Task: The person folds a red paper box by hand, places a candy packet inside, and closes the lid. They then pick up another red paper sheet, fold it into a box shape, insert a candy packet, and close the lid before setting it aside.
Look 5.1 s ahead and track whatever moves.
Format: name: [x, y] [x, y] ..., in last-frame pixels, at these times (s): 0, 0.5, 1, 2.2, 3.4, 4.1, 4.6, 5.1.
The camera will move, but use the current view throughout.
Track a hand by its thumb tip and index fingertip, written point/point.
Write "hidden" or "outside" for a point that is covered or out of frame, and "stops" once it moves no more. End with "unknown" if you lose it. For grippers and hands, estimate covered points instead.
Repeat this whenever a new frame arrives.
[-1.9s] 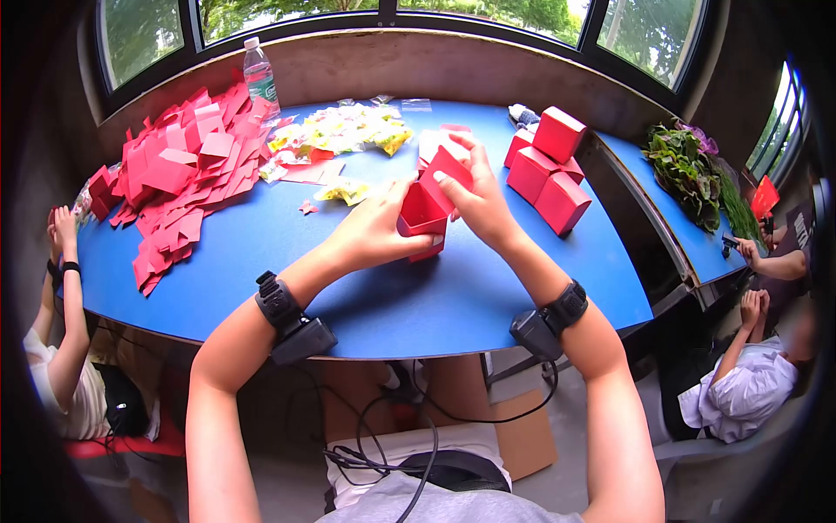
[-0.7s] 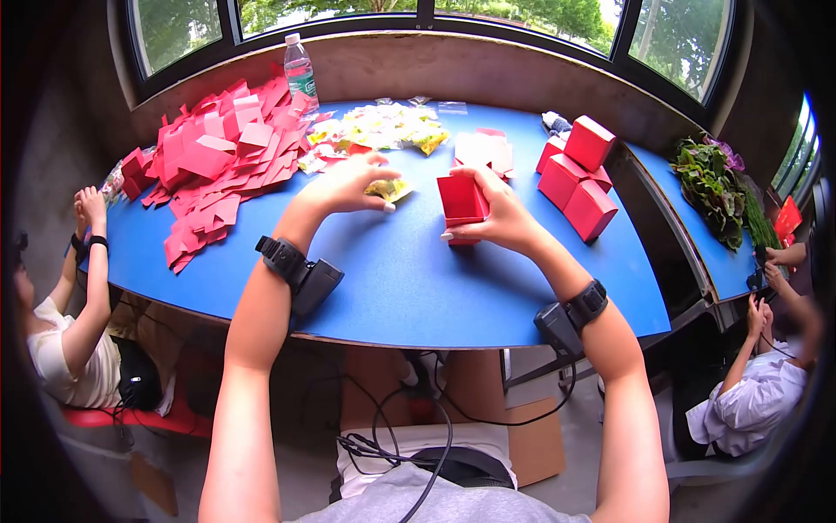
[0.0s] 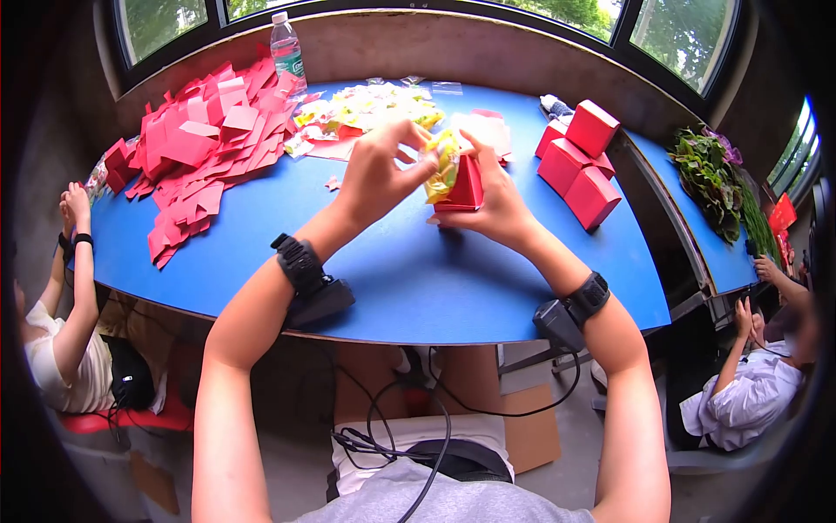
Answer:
yellow candy packet: [443, 165] [451, 188] [472, 183] [464, 193] [446, 190] [455, 192] [462, 201] [454, 203]
clear white candy packet: hidden hidden hidden hidden [320, 120] [382, 115] [449, 186] [447, 187]
left hand: [435, 150]/[418, 145] [430, 170]/[419, 162] [459, 204]/[458, 149] [448, 196]/[457, 188] [325, 123]/[324, 115] [376, 117]/[378, 111] [451, 166]/[437, 149] [447, 176]/[442, 150]
right hand: [433, 223]/[461, 131] [432, 227]/[457, 135] [438, 218]/[454, 144] [436, 213]/[455, 145] [434, 214]/[461, 144] [438, 218]/[453, 146] [439, 222]/[455, 140] [437, 228]/[452, 137]

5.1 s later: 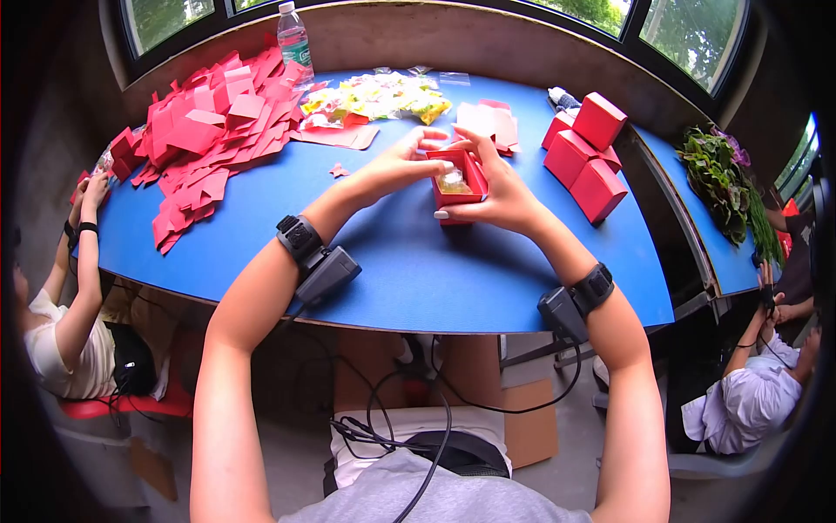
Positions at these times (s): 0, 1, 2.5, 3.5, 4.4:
red paper box: [457, 184] [448, 152] [443, 169] [546, 157] [486, 171]
clear white candy packet: [451, 175] [447, 144] hidden hidden hidden
left hand: [451, 164]/[447, 139] [408, 123]/[418, 105] [434, 165]/[452, 159] [407, 141]/[424, 121] [405, 143]/[424, 115]
right hand: [440, 215]/[457, 125] [501, 131]/[485, 134] [456, 180]/[472, 130] [548, 148]/[561, 128] [511, 195]/[510, 167]

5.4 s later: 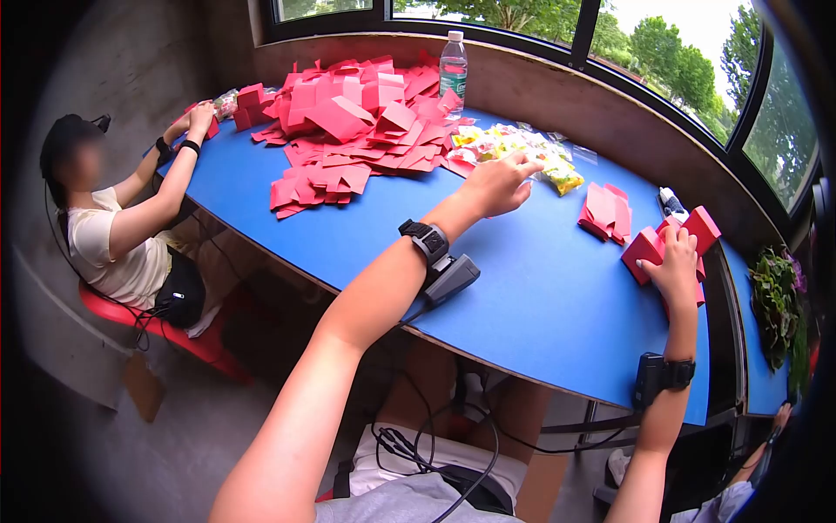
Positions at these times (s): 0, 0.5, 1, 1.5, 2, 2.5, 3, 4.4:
red paper box: [645, 254] [643, 251] [664, 257] stops
red paper box: [606, 211] [606, 211] [606, 211] [606, 211] [611, 209] [627, 173] [587, 206] [578, 240]
left hand: [528, 186]/[540, 167] [505, 171]/[505, 141] [470, 173]/[466, 155] [472, 167]/[469, 151] [471, 163]/[468, 150] [493, 158]/[480, 126] [581, 258]/[592, 145] [567, 193]/[584, 204]
right hand: [645, 264]/[668, 234] [644, 251]/[662, 220] [609, 227]/[612, 225] [576, 212]/[601, 197] [593, 198]/[636, 203] [630, 167]/[639, 166] [591, 169]/[585, 167] [565, 268]/[589, 198]

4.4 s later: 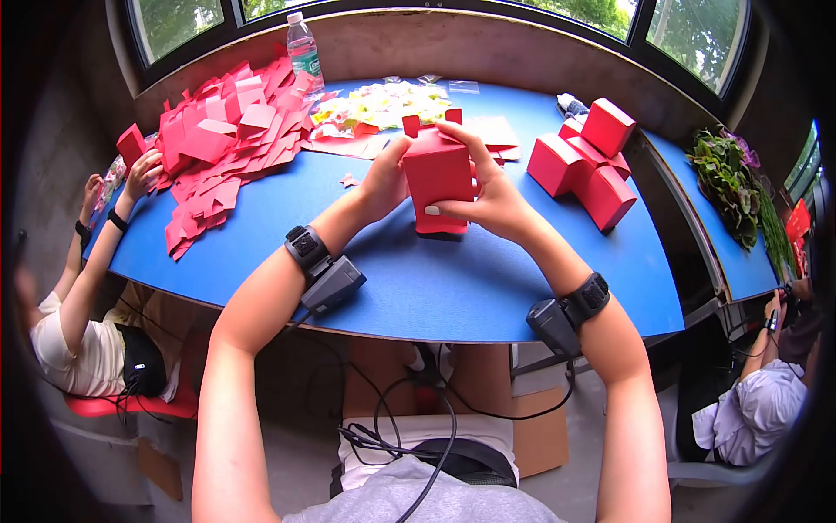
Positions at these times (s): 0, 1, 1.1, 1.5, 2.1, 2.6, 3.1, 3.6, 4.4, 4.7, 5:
red paper box: [438, 177] [450, 176] [448, 178] [447, 187] [454, 188] [455, 189] [449, 188] [448, 196] [469, 179] stops
left hand: [411, 130]/[447, 136] [436, 142]/[452, 144] [435, 142]/[451, 144] [453, 170]/[463, 139] [461, 189]/[468, 165] [450, 179]/[446, 175] [447, 169]/[434, 167] [440, 180]/[439, 175] [449, 176]/[457, 165] [457, 169]/[460, 165] [469, 174]/[455, 171]
right hand: [434, 212]/[438, 126] [445, 190]/[451, 144] [443, 192]/[447, 148] [439, 189]/[456, 146] [451, 181]/[458, 160] [454, 182]/[477, 154] [465, 164]/[489, 155] [456, 165]/[452, 141] [451, 180]/[467, 142] [472, 174]/[469, 139] [487, 172]/[474, 142]

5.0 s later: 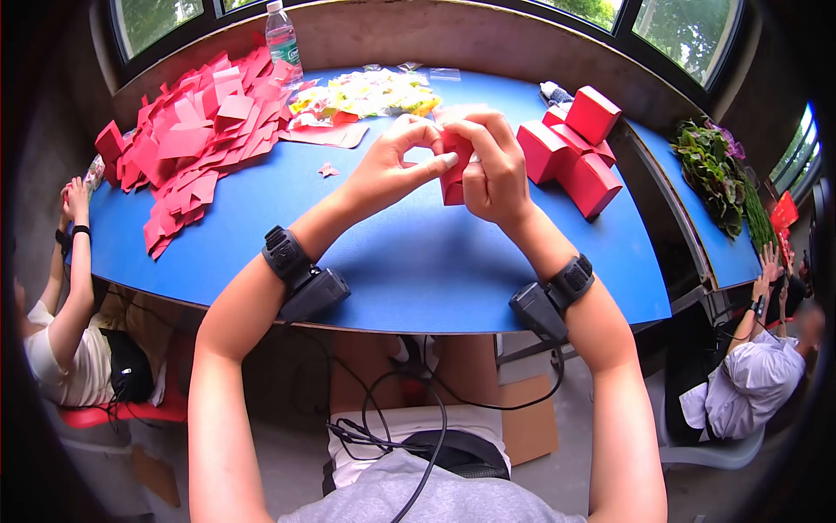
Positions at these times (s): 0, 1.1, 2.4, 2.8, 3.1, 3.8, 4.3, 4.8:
red paper box: [456, 166] [446, 161] [456, 161] [454, 163] [455, 164] [463, 159] [442, 174] [421, 149]
left hand: [452, 161]/[438, 158] [429, 147]/[421, 145] [444, 170]/[445, 157] [437, 182]/[453, 168] [440, 187]/[469, 153] [438, 177]/[451, 165] [434, 219]/[480, 127] [439, 195]/[436, 143]
right hand: [471, 159]/[458, 128] [431, 191]/[438, 124] [482, 116]/[462, 123] [483, 118]/[460, 135] [489, 117]/[456, 130] [485, 120]/[451, 131] [473, 118]/[432, 147] [454, 118]/[452, 101]

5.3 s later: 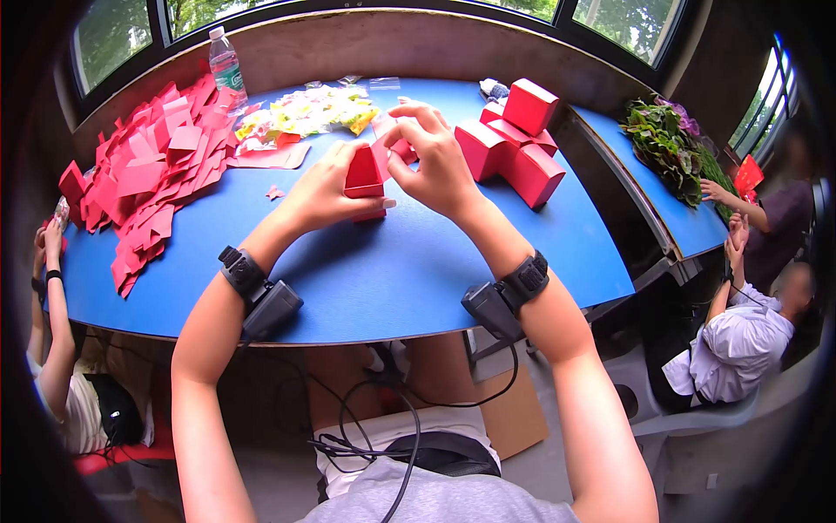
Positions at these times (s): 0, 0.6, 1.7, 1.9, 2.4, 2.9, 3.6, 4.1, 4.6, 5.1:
red paper box: [366, 177] [367, 179] [386, 168] [391, 164] [391, 165] [381, 173] [377, 181] [381, 181] [372, 187] [368, 180]
white and pink candy packet: hidden hidden hidden [247, 133] [263, 134] [369, 147] [375, 170] hidden hidden hidden
left hand: [383, 204]/[373, 147] [377, 206]/[358, 133] [276, 163]/[261, 128] [267, 155]/[257, 132] [275, 144]/[265, 120] [375, 159]/[354, 156] [378, 166]/[373, 153] [375, 175]/[371, 179] [365, 153]/[359, 157] [257, 146]/[263, 127]
right hand: [392, 155]/[389, 141] [356, 203]/[377, 144] [372, 188]/[388, 135] [374, 179]/[393, 132] [375, 181]/[395, 133] [361, 196]/[382, 134] [359, 200]/[373, 145] stops

